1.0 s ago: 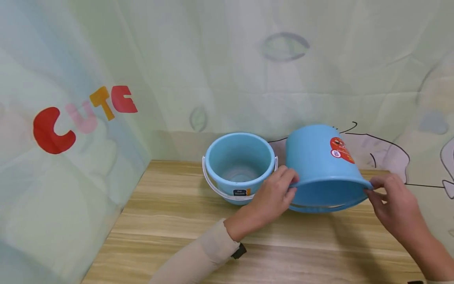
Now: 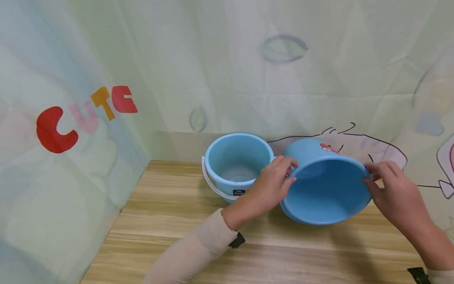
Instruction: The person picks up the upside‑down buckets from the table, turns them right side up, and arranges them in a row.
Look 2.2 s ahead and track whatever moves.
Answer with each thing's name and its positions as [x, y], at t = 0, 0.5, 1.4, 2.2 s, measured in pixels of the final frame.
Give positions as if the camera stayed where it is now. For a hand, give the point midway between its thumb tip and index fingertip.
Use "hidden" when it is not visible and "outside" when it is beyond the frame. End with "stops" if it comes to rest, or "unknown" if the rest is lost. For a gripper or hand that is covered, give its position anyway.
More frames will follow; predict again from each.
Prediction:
blue plastic bucket with blue handle: [325, 182] [328, 189] [327, 193] [326, 196]
left hand: [287, 172] [290, 167] [287, 162] [285, 162]
right hand: [354, 175] [352, 168] [342, 167] [337, 168]

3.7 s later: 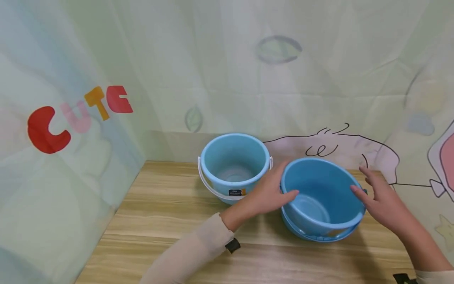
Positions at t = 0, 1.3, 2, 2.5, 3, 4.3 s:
blue plastic bucket with blue handle: [323, 200] [321, 197] [320, 188] [319, 183] [320, 178] [319, 173]
left hand: [286, 175] [282, 183] [283, 175] [281, 168] [281, 165] [280, 160]
right hand: [344, 175] [346, 188] [342, 182] [340, 175] [340, 170] [336, 165]

